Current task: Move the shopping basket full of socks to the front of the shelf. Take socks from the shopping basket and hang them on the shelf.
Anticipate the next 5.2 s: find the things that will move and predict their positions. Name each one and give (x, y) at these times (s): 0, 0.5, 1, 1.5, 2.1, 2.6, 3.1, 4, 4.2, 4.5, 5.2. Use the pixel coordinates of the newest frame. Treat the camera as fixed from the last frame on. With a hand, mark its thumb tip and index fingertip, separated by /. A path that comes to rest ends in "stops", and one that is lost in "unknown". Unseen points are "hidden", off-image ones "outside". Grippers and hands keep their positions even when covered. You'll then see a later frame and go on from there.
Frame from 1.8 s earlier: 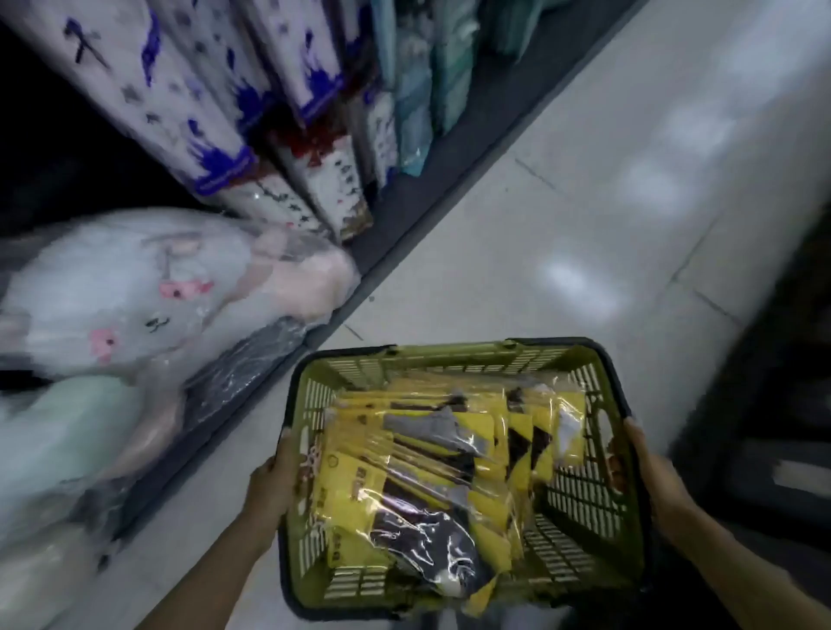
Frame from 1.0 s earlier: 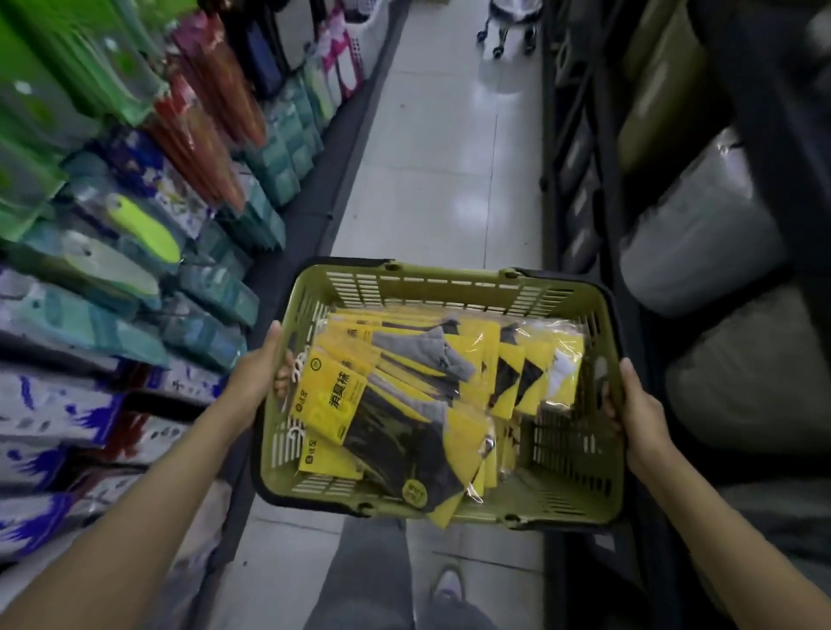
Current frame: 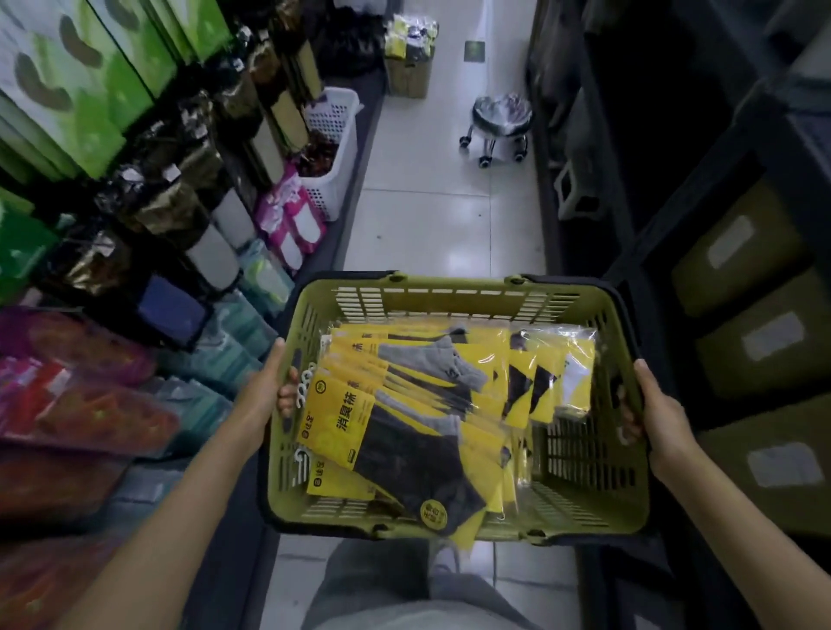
green shopping basket: (457, 409) (450, 172) (479, 51) outside outside outside outside (407, 101) stops
yellow pack of black socks: (396, 455) (396, 455) (396, 455) (396, 455) (396, 455) (396, 455) (396, 455) (396, 455) (396, 455) (396, 455) (425, 81)
left hand: (286, 338)/(296, 378) (340, 122)/(345, 146) (391, 22)/(397, 38) outside outside outside (375, 5)/(389, 7) (388, 121)/(399, 123) (386, 122)/(395, 126) (387, 104)/(386, 116) (410, 96)/(404, 111)
right hand: (636, 362)/(617, 397) (569, 142)/(555, 168) (567, 20)/(559, 40) outside outside outside outside (399, 75)/(406, 82) (396, 76)/(405, 82) (395, 72)/(387, 72) (415, 98)/(403, 98)

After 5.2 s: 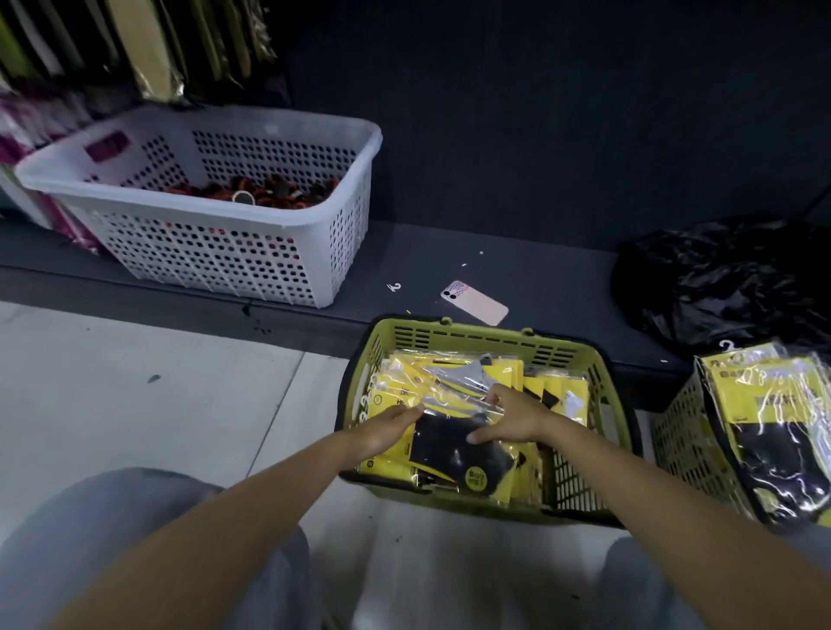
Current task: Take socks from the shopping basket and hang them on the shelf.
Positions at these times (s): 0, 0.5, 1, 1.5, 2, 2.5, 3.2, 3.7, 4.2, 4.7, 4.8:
yellow pack of black socks: (441, 442) (470, 334) (442, 163) outside outside outside outside stops
yellow pack of black socks with orange lettering: hidden hidden hidden hidden hidden hidden outside (392, 17) (328, 48) (313, 54) (314, 57)
yellow pack of grey socks: hidden hidden (364, 183) outside (207, 3) outside (264, 37) (254, 29) outside outside outside
left hand: (423, 401)/(412, 402) (427, 336)/(422, 351) (417, 204)/(424, 204) (411, 2)/outside outside outside outside outside outside outside outside
right hand: (465, 436)/(481, 403) (502, 360)/(490, 368) (465, 253)/(482, 221) outside outside outside outside outside outside outside outside

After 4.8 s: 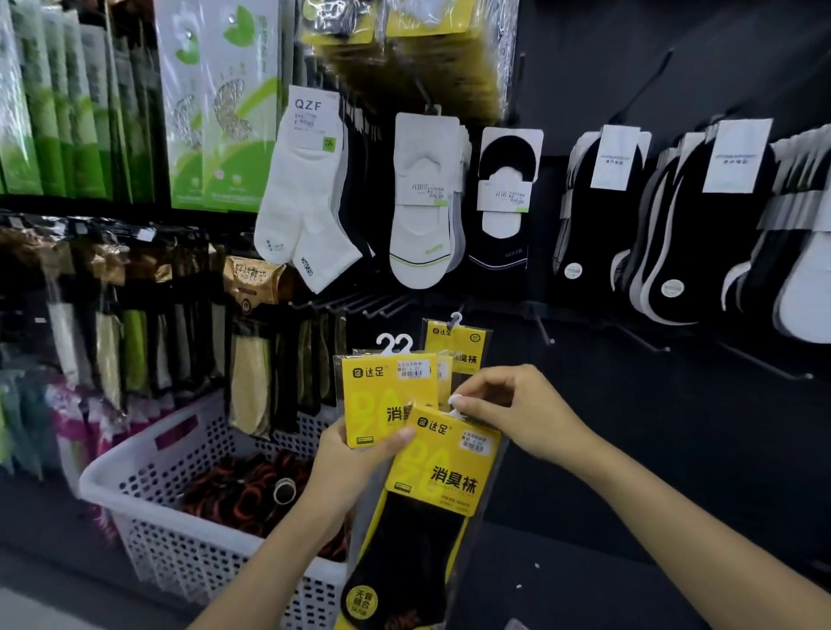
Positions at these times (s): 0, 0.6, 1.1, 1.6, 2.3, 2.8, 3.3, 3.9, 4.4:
yellow pack of black socks with orange lettering: (422, 522) (421, 510) (460, 435) (446, 409) (459, 328) hidden hidden hidden hidden
yellow pack of black socks: hidden hidden hidden hidden (469, 434) (458, 431) (449, 390) (453, 330) hidden
yellow pack of grey socks: (382, 413) (364, 398) (334, 420) (329, 408) (403, 432) (354, 411) (378, 416) (457, 443) (442, 402)
left hand: (409, 434)/(401, 412) (396, 409)/(390, 394) (333, 359)/(337, 359) (331, 356)/(332, 351) (400, 378)/(407, 375) (352, 358)/(358, 356) (377, 371)/(380, 366) (437, 386)/(423, 360) (441, 364)/(428, 341)
right hand: (451, 400)/(448, 400) (453, 403)/(454, 392) (473, 350)/(472, 345) (471, 359)/(472, 356) (463, 379)/(455, 374) (466, 360)/(461, 365) (482, 361)/(494, 358) (481, 366)/(479, 363) (465, 356)/(462, 358)

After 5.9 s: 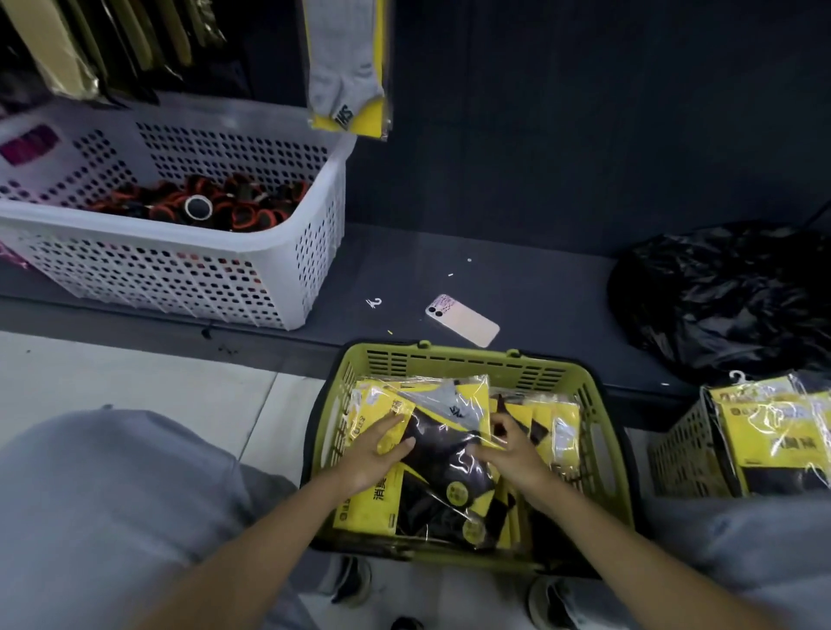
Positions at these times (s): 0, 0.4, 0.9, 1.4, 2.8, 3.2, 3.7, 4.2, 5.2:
yellow pack of black socks: (428, 452) (469, 366) (483, 342) (448, 262) outside outside hidden hidden hidden
yellow pack of grey socks: hidden (508, 331) (534, 312) (387, 180) (178, 5) (284, 60) (345, 38) (337, 17) hidden
yellow pack of black socks: hidden hidden hidden hidden outside outside (187, 56) (218, 67) (351, 53)
left hand: (415, 437)/(407, 409) (417, 357)/(408, 372) (460, 327)/(466, 344) (443, 229)/(431, 215) outside outside outside outside outside
right hand: (464, 447)/(479, 419) (526, 373)/(529, 361) (545, 358)/(536, 341) (487, 227)/(499, 197) outside outside outside outside outside

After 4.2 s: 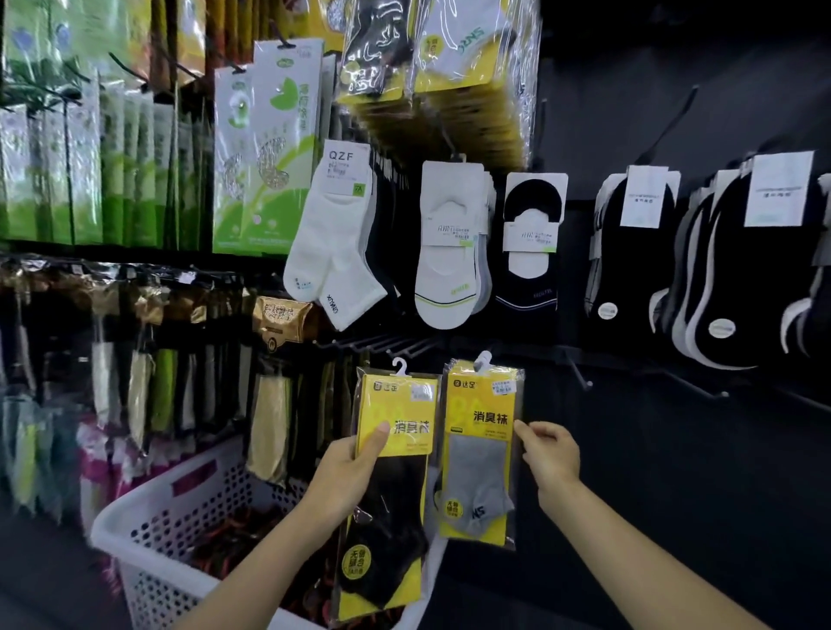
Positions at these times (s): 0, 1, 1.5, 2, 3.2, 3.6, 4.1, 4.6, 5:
yellow pack of black socks: (387, 494) (476, 459) (486, 419) (483, 405) (483, 405) (483, 405) (483, 405) (483, 405) hidden
yellow pack of grey socks: hidden hidden hidden hidden outside outside outside (498, 479) (483, 452)
yellow pack of black socks with orange lettering: hidden hidden hidden hidden hidden outside (483, 601) (367, 426) (369, 431)
left hand: (389, 422)/(362, 477) (457, 423)/(443, 396) (473, 395)/(454, 373) outside outside outside (476, 526)/(477, 553) (358, 375)/(324, 408) (361, 380)/(336, 420)
right hand: (515, 422)/(522, 428) (494, 395)/(492, 405) (511, 401)/(507, 407) outside outside outside (573, 517)/(566, 506) (494, 408)/(488, 402) (505, 400)/(493, 409)

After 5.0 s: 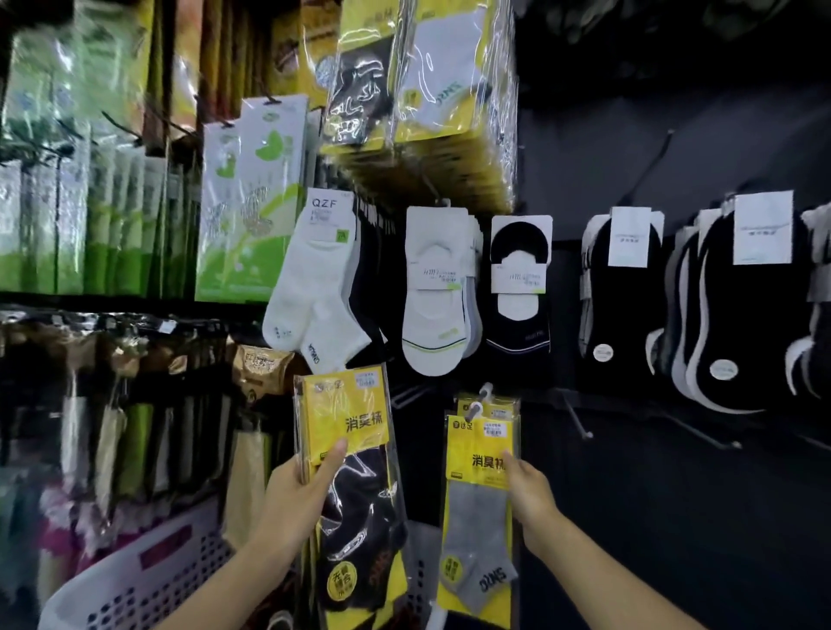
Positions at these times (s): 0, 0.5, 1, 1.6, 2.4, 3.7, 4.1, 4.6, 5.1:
yellow pack of grey socks: (478, 517) (509, 426) (509, 426) hidden hidden hidden hidden hidden hidden
yellow pack of black socks with orange lettering: (351, 496) (427, 533) (509, 554) (477, 518) (490, 418) hidden hidden hidden hidden
yellow pack of black socks with orange lettering: hidden hidden (368, 546) (362, 548) (495, 566) (470, 426) hidden hidden hidden
yellow pack of black socks: hidden hidden hidden hidden (381, 541) (514, 576) (483, 550) (481, 486) (489, 476)
left hand: (341, 437)/(313, 486) (417, 469)/(416, 476) (357, 437)/(330, 488) (345, 439)/(332, 490) (361, 431)/(358, 453) (460, 464)/(463, 472) (446, 463)/(434, 446) (466, 434)/(448, 417) (494, 553)/(472, 522)
right hand: (501, 451)/(490, 462) (451, 452)/(458, 455) (524, 476)/(519, 482) (505, 483)/(501, 488) (527, 463)/(520, 457) (519, 455)/(518, 450) (500, 443)/(503, 441) (500, 425)/(500, 434) (547, 536)/(547, 523)

